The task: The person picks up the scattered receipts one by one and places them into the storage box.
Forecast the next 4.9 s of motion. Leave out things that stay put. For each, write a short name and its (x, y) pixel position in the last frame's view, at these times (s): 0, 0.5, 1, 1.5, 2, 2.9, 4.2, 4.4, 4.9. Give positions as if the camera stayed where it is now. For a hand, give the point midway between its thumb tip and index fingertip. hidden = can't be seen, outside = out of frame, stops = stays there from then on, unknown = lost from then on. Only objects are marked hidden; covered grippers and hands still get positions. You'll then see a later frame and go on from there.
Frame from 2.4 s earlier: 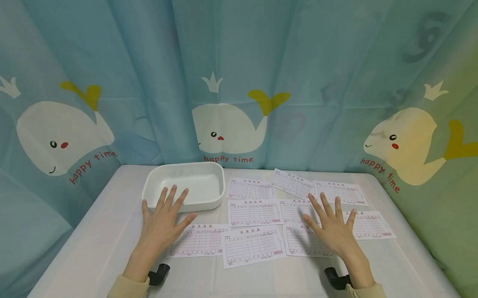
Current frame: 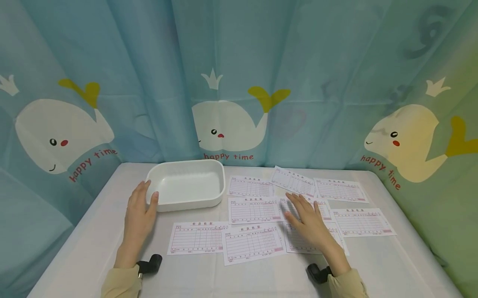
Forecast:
left hand: (152, 188) (143, 190) (140, 193) stops

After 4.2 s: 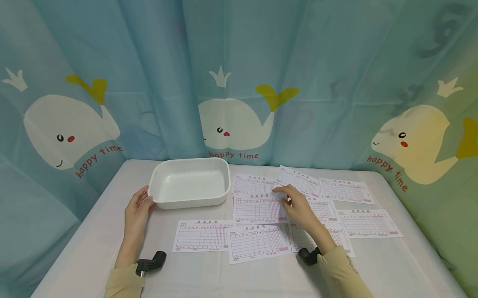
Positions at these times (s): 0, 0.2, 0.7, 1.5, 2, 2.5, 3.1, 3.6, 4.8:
white receipt with red grid: (261, 209) (261, 207) (260, 201) (265, 187) (264, 180) (257, 177) (247, 168) (229, 168) (196, 179)
right hand: (278, 197) (278, 195) (278, 190) (283, 179) (282, 172) (273, 167) (265, 159) (247, 159) (210, 166)

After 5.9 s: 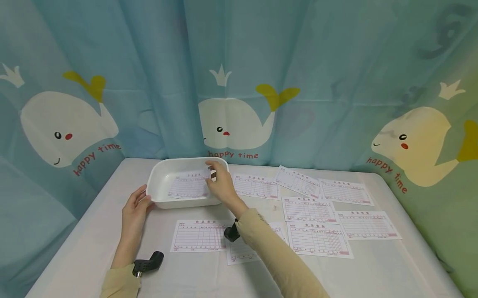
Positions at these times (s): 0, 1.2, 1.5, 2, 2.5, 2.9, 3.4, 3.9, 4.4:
right hand: (206, 171) (221, 174) (226, 176) (232, 187) (245, 200) (255, 211) (261, 222) (269, 226) (273, 228)

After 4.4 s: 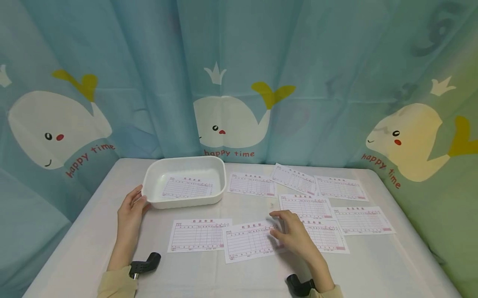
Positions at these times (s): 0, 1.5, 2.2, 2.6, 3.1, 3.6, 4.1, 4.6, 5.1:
white receipt with red grid: (255, 242) (255, 242) (254, 244) (254, 243) (254, 242) (251, 249) (255, 239) (255, 232) (250, 223)
right hand: (270, 225) (269, 231) (269, 229) (269, 230) (270, 232) (269, 232) (272, 225) (273, 215) (271, 207)

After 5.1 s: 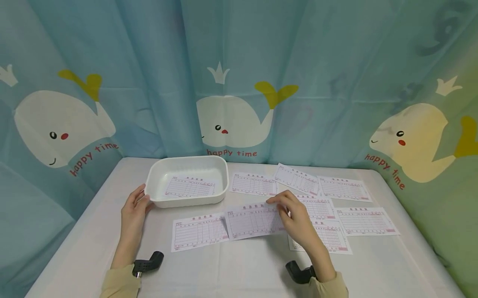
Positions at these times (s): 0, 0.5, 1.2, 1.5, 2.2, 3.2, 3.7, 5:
white receipt with red grid: (256, 221) (257, 204) (245, 190) (233, 184) (196, 175) (183, 184) (186, 184) (188, 190)
right hand: (274, 206) (274, 196) (262, 180) (249, 173) (214, 163) (195, 172) (201, 174) (224, 186)

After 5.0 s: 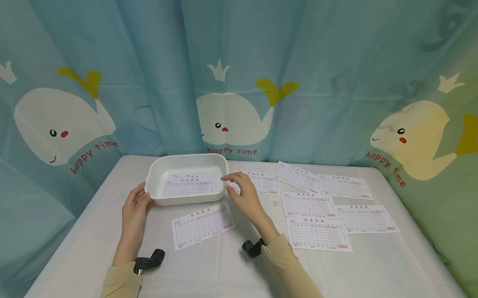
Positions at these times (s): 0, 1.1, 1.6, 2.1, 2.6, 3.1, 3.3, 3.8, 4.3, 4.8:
white receipt with red grid: (202, 226) (202, 226) (202, 226) (202, 226) (203, 226) (204, 227) (204, 227) (206, 225) (210, 221) (211, 214)
right hand: (224, 184) (227, 207) (223, 209) (221, 214) (221, 214) (223, 213) (223, 211) (224, 208) (228, 202) (228, 196)

